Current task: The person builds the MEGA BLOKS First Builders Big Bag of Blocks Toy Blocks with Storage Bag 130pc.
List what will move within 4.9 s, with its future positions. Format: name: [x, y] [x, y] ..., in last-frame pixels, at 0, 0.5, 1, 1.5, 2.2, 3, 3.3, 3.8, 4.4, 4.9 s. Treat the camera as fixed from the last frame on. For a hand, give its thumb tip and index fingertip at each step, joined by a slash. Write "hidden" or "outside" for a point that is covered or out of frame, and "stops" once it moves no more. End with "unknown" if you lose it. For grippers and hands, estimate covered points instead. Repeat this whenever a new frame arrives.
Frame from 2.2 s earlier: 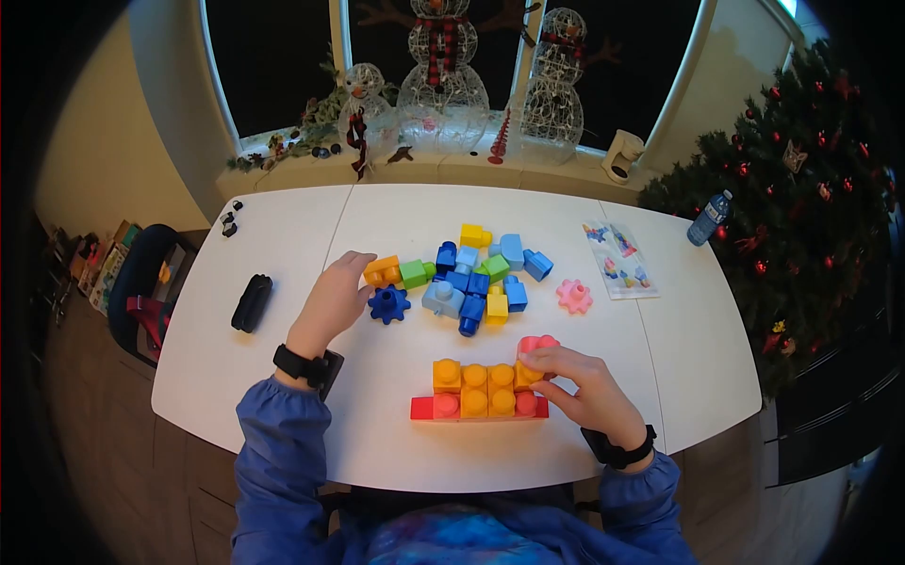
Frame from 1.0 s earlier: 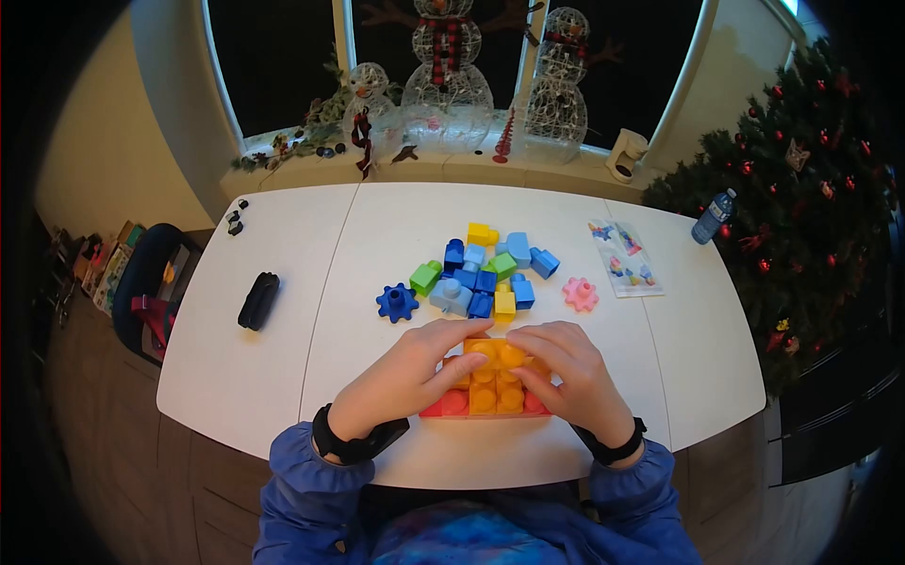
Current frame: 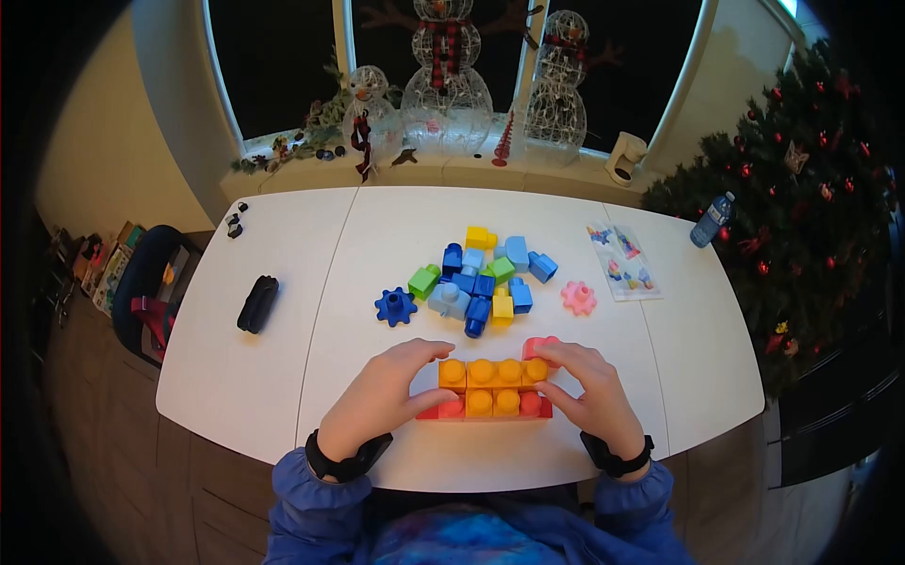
light blue block with axle peg: [448, 299] [448, 299] [456, 298] [443, 370] [471, 390] [462, 387] stops
pink block with axle peg: [540, 346] [540, 346] [540, 346] [540, 346] [540, 346] [545, 352] [548, 351] [572, 327] [515, 382] [517, 381]
left hand: [452, 391]/[450, 354] [437, 368]/[440, 340] [447, 300]/[452, 281] [420, 377]/[423, 346] [456, 405]/[466, 380] [440, 407]/[454, 377] [443, 403]/[456, 373] [442, 402]/[455, 371] [440, 399]/[460, 371] [441, 400]/[453, 368]
right hand: [540, 385]/[539, 349] [537, 378]/[536, 348] [535, 377]/[536, 348] [535, 377]/[536, 348] [536, 375]/[536, 347] [540, 370]/[542, 338] [563, 348]/[566, 320] [580, 335]/[584, 311] [525, 392]/[525, 374] [537, 386]/[542, 367]

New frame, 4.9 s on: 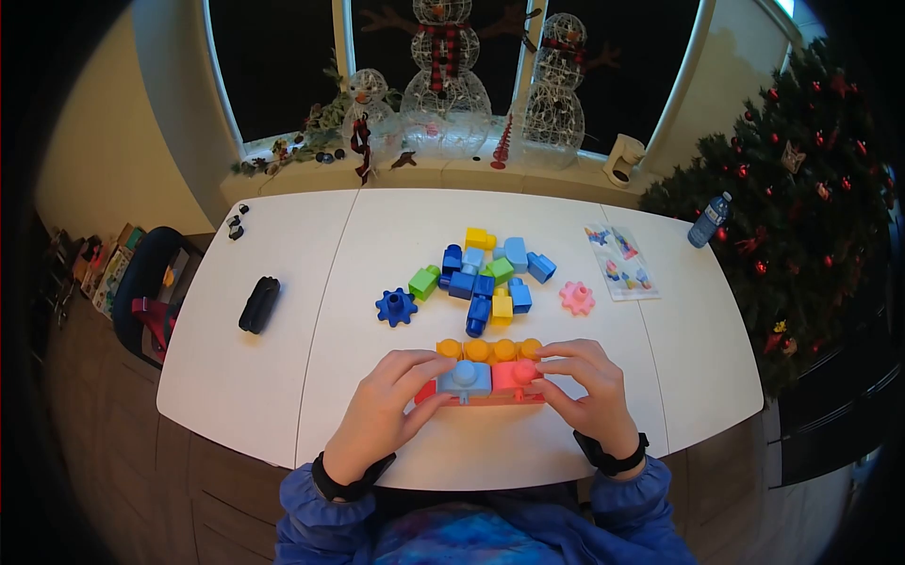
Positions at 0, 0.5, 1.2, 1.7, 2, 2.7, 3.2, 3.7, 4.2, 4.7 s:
yellow single-stud block: [502, 308] [502, 308] [502, 308] [502, 308] [502, 308] [499, 288] [441, 333] [451, 343] stops
left hand: [441, 397]/[453, 364] [442, 397]/[456, 367] [440, 396]/[457, 367] [397, 304]/[395, 288] [457, 283]/[455, 263] [495, 308]/[508, 270] [442, 362]/[451, 308] [439, 367]/[460, 331] [446, 396]/[436, 307] [463, 391]/[441, 320]
right hand: [536, 382]/[540, 363] [529, 385]/[538, 372] [526, 387]/[535, 375] [526, 386]/[535, 374] [527, 387]/[539, 377] [527, 387]/[540, 376] [527, 387]/[537, 373] [526, 386]/[539, 373] [536, 383]/[543, 368] [497, 318]/[481, 302]

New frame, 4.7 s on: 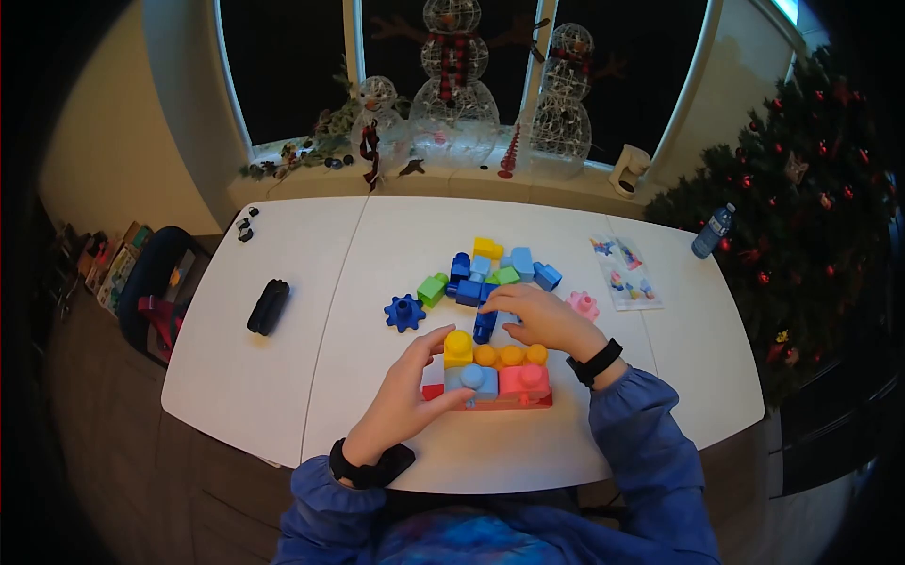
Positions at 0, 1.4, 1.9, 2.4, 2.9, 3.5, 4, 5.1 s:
yellow single-stud block: [488, 249] [488, 249] [488, 249] [488, 249] [488, 249] [488, 249] [488, 249] [547, 335]
dark blue single-stud block: [484, 325] [488, 348] stops
dark blue single-stud block: [488, 292] [488, 292] [510, 318] [514, 317] [525, 339] [515, 348] stops
right hand: [504, 325]/[489, 310] [499, 355]/[505, 343] [515, 319]/[521, 302] [514, 329]/[527, 309] [534, 354]/[517, 313] [517, 368]/[494, 328] [507, 261]/[503, 238] [560, 341]/[559, 316]

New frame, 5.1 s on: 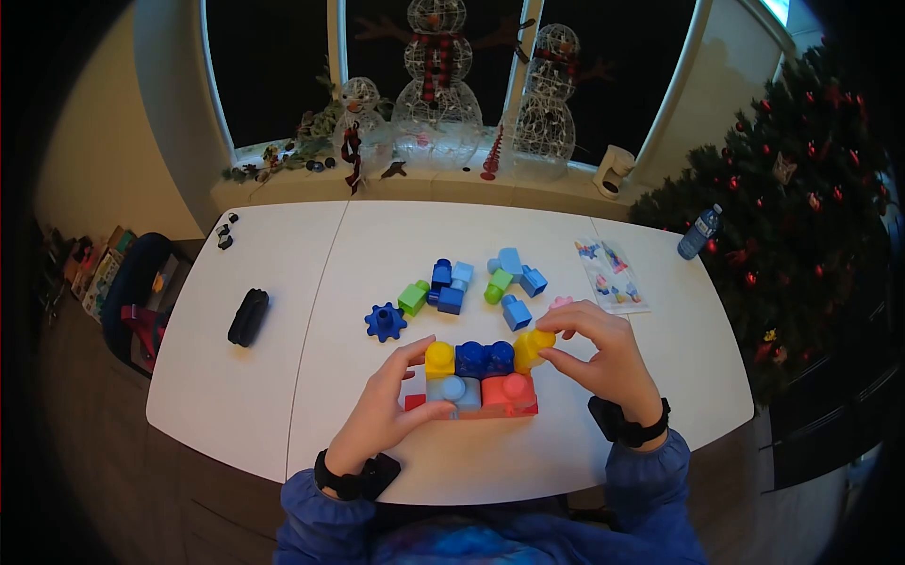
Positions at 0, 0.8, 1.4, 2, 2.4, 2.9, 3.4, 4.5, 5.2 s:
dark blue single-stud block: [447, 299] [447, 299] [447, 299] [447, 299] [447, 299] [447, 299] [447, 299] [483, 337] [473, 346]
green single-stud block: [414, 297] [414, 297] [414, 297] [424, 286] [439, 347] stops
left hand: [453, 409]/[432, 338] [452, 407]/[431, 337] [413, 298]/[401, 275] [417, 300]/[414, 275] [425, 366]/[430, 329] [444, 391]/[433, 323] [453, 390]/[431, 330] [453, 392]/[435, 336] [453, 391]/[436, 338]
right hand: [545, 352]/[543, 327] [519, 391]/[533, 347] [512, 397]/[534, 347] [512, 397]/[535, 348] unknown

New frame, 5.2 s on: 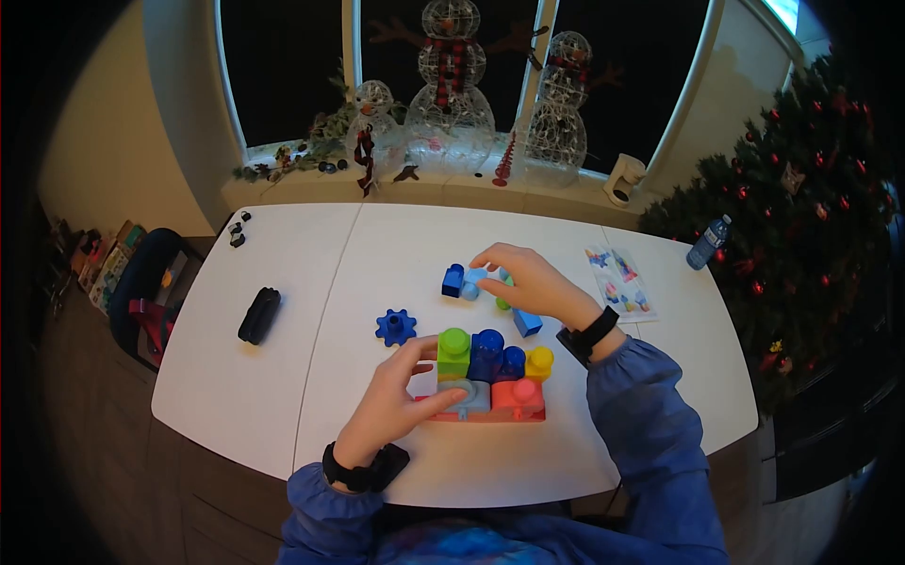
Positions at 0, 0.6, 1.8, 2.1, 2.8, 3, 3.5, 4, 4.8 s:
dark blue single-stud block: [452, 281] [462, 270] [526, 358] stops
green single-stud block: [506, 295] [506, 295] [506, 295] [506, 295] [551, 346] stops
medium blue single-stud block: [526, 322] [526, 322] [526, 322] [526, 322] [526, 322] [526, 322] [526, 322] [528, 317] [508, 307]
left hand: [464, 394]/[449, 342] [465, 395]/[449, 342] [464, 394]/[448, 341] [462, 395]/[446, 339] [464, 394]/[447, 342] [461, 395]/[446, 340] [458, 382]/[442, 329] stops
right hand: [484, 288]/[472, 269] [471, 284]/[455, 259] [533, 301]/[522, 281] [515, 295]/[499, 290] [558, 360]/[561, 320] [551, 367]/[553, 333] [557, 347]/[554, 315] [522, 320]/[530, 302] [516, 333]/[519, 286]

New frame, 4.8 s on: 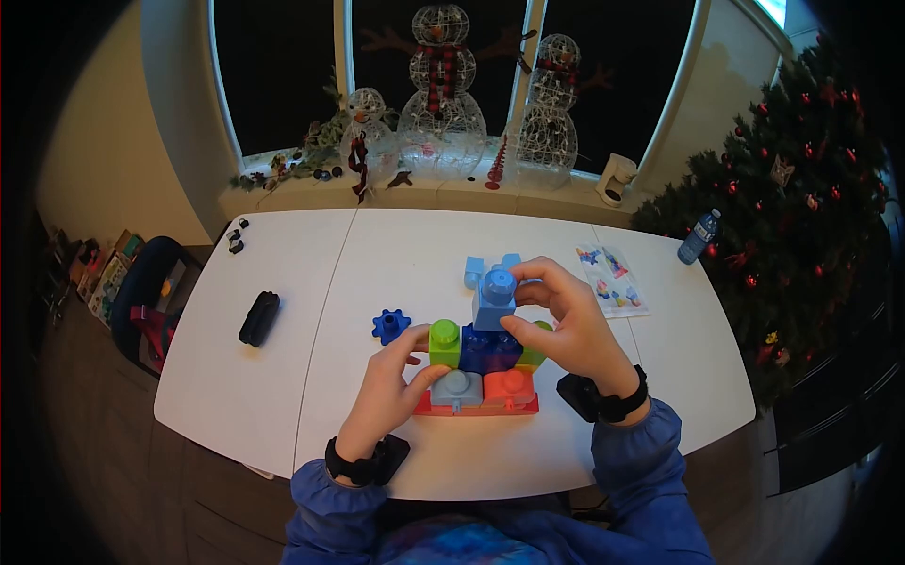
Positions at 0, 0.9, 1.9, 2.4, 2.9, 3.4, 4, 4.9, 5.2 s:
medium blue single-stud block: [495, 299] [481, 327] stops
medium blue single-stud block: [536, 284] [536, 284] [532, 280] [515, 325] stops
light blue rounded wide block: [511, 263] [511, 263] [511, 263] [511, 263] [511, 263] [506, 271] [534, 257] [504, 301] [502, 299]
right hand: [503, 324]/[504, 279] [519, 290]/[518, 269] [535, 302]/[544, 258] [515, 349]/[530, 319] [523, 270]/[526, 246] [498, 292]/[502, 259] [547, 277]/[506, 225] [542, 328]/[455, 285] [543, 328]/[456, 285]

